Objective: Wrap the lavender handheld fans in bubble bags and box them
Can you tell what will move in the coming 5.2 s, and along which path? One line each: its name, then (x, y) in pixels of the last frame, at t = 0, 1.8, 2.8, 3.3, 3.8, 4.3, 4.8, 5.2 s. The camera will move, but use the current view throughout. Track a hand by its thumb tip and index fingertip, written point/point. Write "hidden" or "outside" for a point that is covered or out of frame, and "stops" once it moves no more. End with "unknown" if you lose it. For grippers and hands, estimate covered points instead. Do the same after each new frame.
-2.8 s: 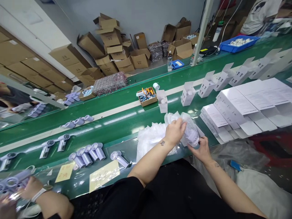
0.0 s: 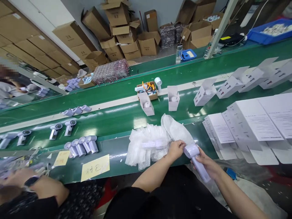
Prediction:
lavender handheld fan: (197, 162) hidden hidden (196, 160) (135, 106) hidden hidden hidden
lavender handheld fan: hidden (116, 167) (116, 167) (116, 167) (115, 160) (123, 151) (208, 157) (200, 150)
clear bubble bag: (182, 135) hidden hidden (196, 158) (139, 104) hidden hidden hidden
clear bubble bag: hidden (175, 127) (175, 127) (175, 127) (175, 127) (176, 126) (176, 124) (185, 133)
white product box: (220, 134) (220, 134) (204, 163) (166, 128) (138, 103) (143, 105) stops
right hand: (196, 157)/(194, 149) (216, 145)/(225, 149) (193, 167)/(207, 161) unknown

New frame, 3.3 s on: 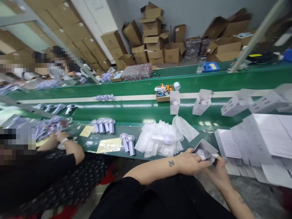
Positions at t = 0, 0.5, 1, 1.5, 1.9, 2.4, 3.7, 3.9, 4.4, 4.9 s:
lavender handheld fan: (202, 155) (157, 100) hidden hidden hidden hidden hidden hidden hidden hidden
lavender handheld fan: (131, 144) (128, 142) (138, 135) (214, 161) (207, 152) (204, 162) (194, 149) (186, 144) (189, 140) (197, 149)
clear bubble bag: (202, 155) (157, 100) hidden hidden hidden hidden hidden hidden hidden hidden
clear bubble bag: (186, 129) (186, 129) (187, 128) (187, 127) (195, 136) (192, 136) (191, 150) (184, 144) (189, 138) (196, 149)
white product box: (177, 125) (157, 100) (160, 103) stops
white product box: (228, 146) (228, 146) (228, 146) (228, 146) (228, 146) (228, 146) (228, 146) (214, 148) (197, 145) (199, 146)
left hand: (205, 173)/(210, 165) (131, 146)/(129, 148) (140, 135)/(139, 139) (195, 141)/(194, 136) (193, 141)/(196, 143) (190, 147)/(194, 147) (189, 144)/(185, 147) (177, 133)/(176, 137) (189, 142)/(184, 138) (198, 157)/(200, 153)

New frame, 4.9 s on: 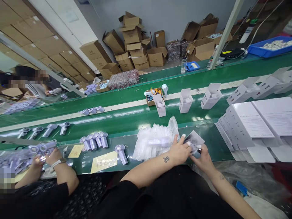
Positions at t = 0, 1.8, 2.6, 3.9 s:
lavender handheld fan: (121, 153) (198, 161) (197, 158) (190, 164)
clear bubble bag: (173, 127) (176, 125) (185, 134) (185, 164)
white product box: (194, 142) (151, 107) stops
left hand: (195, 154)/(196, 149) (180, 137)/(180, 137) (187, 140)/(186, 141) (188, 157)/(189, 150)
right hand: (191, 154)/(196, 147) (196, 149)/(194, 141) (197, 152)/(192, 138) (197, 163)/(200, 168)

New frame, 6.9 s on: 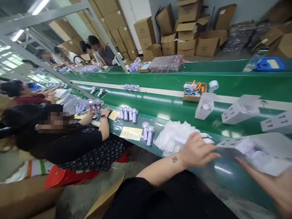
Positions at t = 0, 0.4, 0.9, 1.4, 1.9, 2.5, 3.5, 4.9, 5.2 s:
lavender handheld fan: (255, 155) (180, 99) hidden hidden hidden hidden hidden hidden hidden
lavender handheld fan: (150, 135) (148, 132) (159, 127) (240, 169) (241, 178) (251, 185) (239, 185) (253, 157) (261, 168)
clear bubble bag: (255, 155) (180, 99) hidden hidden hidden hidden hidden hidden hidden
clear bubble bag: hidden hidden hidden (196, 153) (216, 151) (245, 153) (228, 165) (242, 152) (252, 161)
white product box: (251, 152) (182, 99) (178, 102) stops
white product box: hidden hidden hidden (288, 182) (288, 182) (288, 182) (288, 182) (224, 162) (235, 161)
left hand: (212, 154)/(213, 149) (151, 138)/(148, 138) (163, 133)/(160, 135) (204, 165)/(204, 163) (219, 157)/(221, 158) (236, 177)/(233, 161) (228, 178)/(228, 178) (229, 134)/(225, 136) (240, 155)/(239, 153)
right hand: (254, 152)/(241, 145) (176, 107)/(183, 97) (177, 116)/(178, 116) (238, 162)/(237, 162) (235, 173)/(227, 163) (240, 172)/(237, 166) (231, 171)/(230, 174) (232, 169)/(236, 168) (234, 169)/(240, 166)

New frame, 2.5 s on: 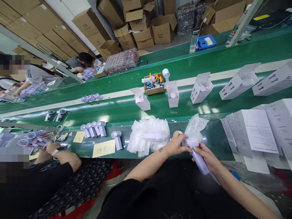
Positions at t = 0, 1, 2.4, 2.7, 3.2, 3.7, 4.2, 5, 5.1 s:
lavender handheld fan: (198, 156) (193, 159) (183, 138) (191, 144) (193, 144) (139, 113) hidden hidden hidden
lavender handheld fan: (117, 139) (117, 139) (117, 139) (117, 139) (117, 139) (116, 138) (123, 139) (147, 163) (143, 161)
clear bubble bag: (195, 129) (188, 143) (184, 133) (192, 137) (192, 141) (148, 109) hidden hidden hidden
white product box: (229, 135) (229, 135) (190, 139) (196, 134) (193, 131) (161, 100) (145, 99) (148, 96) (148, 96)
left hand: (191, 152)/(189, 139) (189, 155)/(189, 155) (172, 121)/(172, 123) (184, 136)/(184, 134) (195, 151)/(194, 139) (115, 140)/(117, 140) (117, 140)/(121, 143) (127, 145)/(129, 143) (126, 145)/(128, 144)
right hand: (192, 147)/(192, 142) (190, 148)/(190, 150) (187, 147)/(190, 145) (189, 146)/(192, 142) (189, 148)/(193, 143) (143, 114)/(143, 106) (134, 108)/(134, 101) (130, 164)/(135, 148) (127, 164)/(132, 149)

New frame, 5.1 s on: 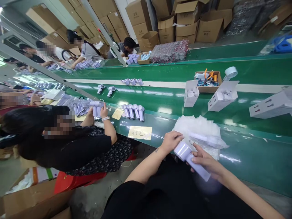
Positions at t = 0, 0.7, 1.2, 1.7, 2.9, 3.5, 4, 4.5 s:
lavender handheld fan: (192, 160) (197, 159) (231, 178) (278, 211) (282, 158) outside stops
clear bubble bag: (186, 141) (183, 148) (210, 151) (245, 163) (265, 150) outside outside outside
left hand: (182, 137)/(182, 137) (177, 148)/(179, 145) (212, 167)/(214, 163) (265, 189)/(267, 191) (261, 136)/(244, 132) (290, 163)/outside outside (283, 185)/(275, 172)
right hand: (193, 159)/(189, 144) (196, 154)/(196, 145) (221, 160)/(221, 154) (269, 188)/(269, 192) outside (277, 174)/outside (285, 182)/outside outside

